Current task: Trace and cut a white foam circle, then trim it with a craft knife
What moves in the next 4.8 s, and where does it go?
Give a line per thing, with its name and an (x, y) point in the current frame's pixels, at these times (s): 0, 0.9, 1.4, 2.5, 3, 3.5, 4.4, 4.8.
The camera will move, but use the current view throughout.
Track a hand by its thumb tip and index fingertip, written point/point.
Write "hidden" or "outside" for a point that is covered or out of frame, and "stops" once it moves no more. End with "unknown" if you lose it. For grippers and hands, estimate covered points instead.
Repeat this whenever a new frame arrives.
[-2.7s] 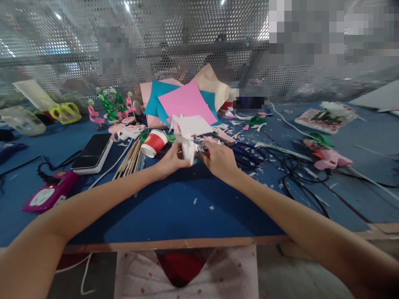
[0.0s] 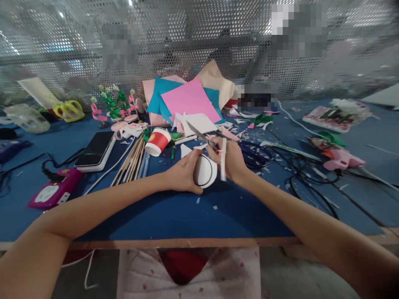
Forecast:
white foam circle: (205, 170) (188, 148) (191, 150) stops
craft knife: hidden (219, 121) (211, 145) (205, 153) (203, 152) (206, 153) (201, 151) (201, 148)
left hand: (201, 190)/(204, 154) (202, 161)/(183, 137) (204, 164)/(189, 136) (202, 168)/(190, 140) (201, 165)/(192, 138) unknown

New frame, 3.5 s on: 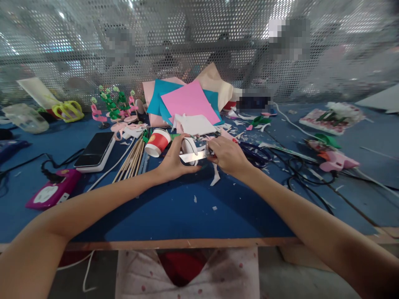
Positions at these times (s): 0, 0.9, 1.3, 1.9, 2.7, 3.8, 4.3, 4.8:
craft knife: (205, 154) (201, 151) (201, 148) (203, 151) (202, 150) (203, 150) (205, 152) (209, 138)
right hand: (208, 153)/(205, 151) (203, 151)/(203, 151) (202, 151)/(204, 150) (204, 153)/(203, 152) (203, 152)/(204, 152) (204, 154)/(201, 151) (206, 154)/(204, 151) (208, 144)/(209, 146)

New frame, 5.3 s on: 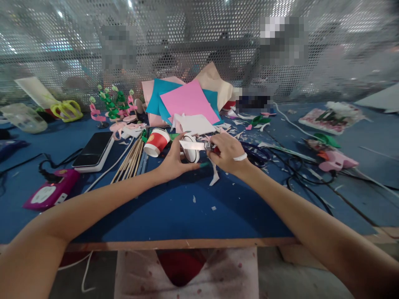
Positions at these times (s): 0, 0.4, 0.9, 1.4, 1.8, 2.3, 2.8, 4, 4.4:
craft knife: (206, 146) (206, 149) (205, 149) (204, 150) (204, 152) (206, 150) (205, 152) (204, 155) (202, 155)
left hand: (201, 165)/(190, 133) (203, 168)/(191, 130) (201, 163)/(189, 134) (201, 158)/(185, 143) (202, 163)/(187, 143) (200, 162)/(187, 140) (201, 168)/(189, 138) (199, 169)/(193, 138) (201, 171)/(195, 140)
right hand: (208, 149)/(207, 148) (207, 153)/(205, 151) (206, 152)/(204, 150) (207, 154)/(204, 151) (206, 155)/(204, 152) (206, 153)/(204, 150) (204, 153)/(204, 151) (203, 154)/(204, 153) (202, 156)/(203, 153)

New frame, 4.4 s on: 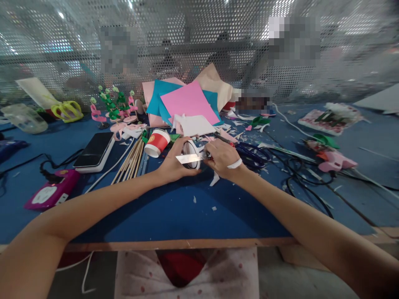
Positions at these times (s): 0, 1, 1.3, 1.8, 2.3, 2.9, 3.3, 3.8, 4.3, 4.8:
craft knife: (202, 155) (204, 153) (205, 153) (208, 146) (207, 150) (207, 151) (205, 153) stops

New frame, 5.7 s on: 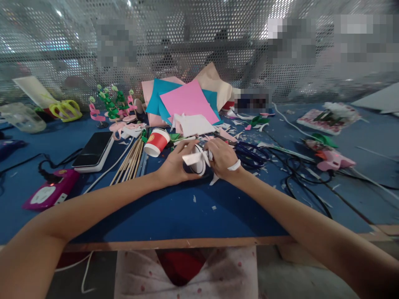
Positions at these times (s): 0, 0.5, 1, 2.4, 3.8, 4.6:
white foam circle: (197, 160) (193, 154) stops
craft knife: (205, 155) (210, 142) (200, 153) (206, 149) (207, 152) (210, 149)
left hand: (203, 178)/(203, 145) (201, 170)/(192, 139) (199, 166)/(189, 129) (200, 165)/(190, 135) (198, 169)/(195, 138) (199, 167)/(190, 137)
right hand: (203, 152)/(202, 152) (208, 146)/(208, 148) (199, 155)/(199, 154) (205, 151)/(207, 151) (202, 152)/(207, 154) (209, 151)/(213, 152)

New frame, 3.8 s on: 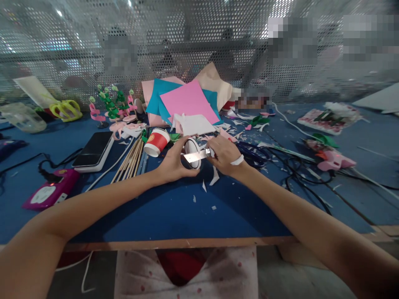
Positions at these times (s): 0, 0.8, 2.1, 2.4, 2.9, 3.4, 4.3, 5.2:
white foam circle: (192, 154) (192, 151) (192, 152) (192, 153) (192, 152) (192, 154) (191, 153) (201, 164)
left hand: (198, 169)/(195, 138) (199, 167)/(190, 137) (203, 169)/(192, 140) (202, 169)/(193, 141) (199, 168)/(192, 137) (199, 169)/(193, 139) (198, 169)/(195, 139) (199, 178)/(202, 150)
right hand: (202, 152)/(207, 154) (209, 151)/(213, 152) (205, 152)/(205, 154) (203, 154)/(203, 155) (203, 154)/(203, 154) (201, 154)/(203, 155) (201, 152)/(202, 153) (205, 149)/(203, 151)

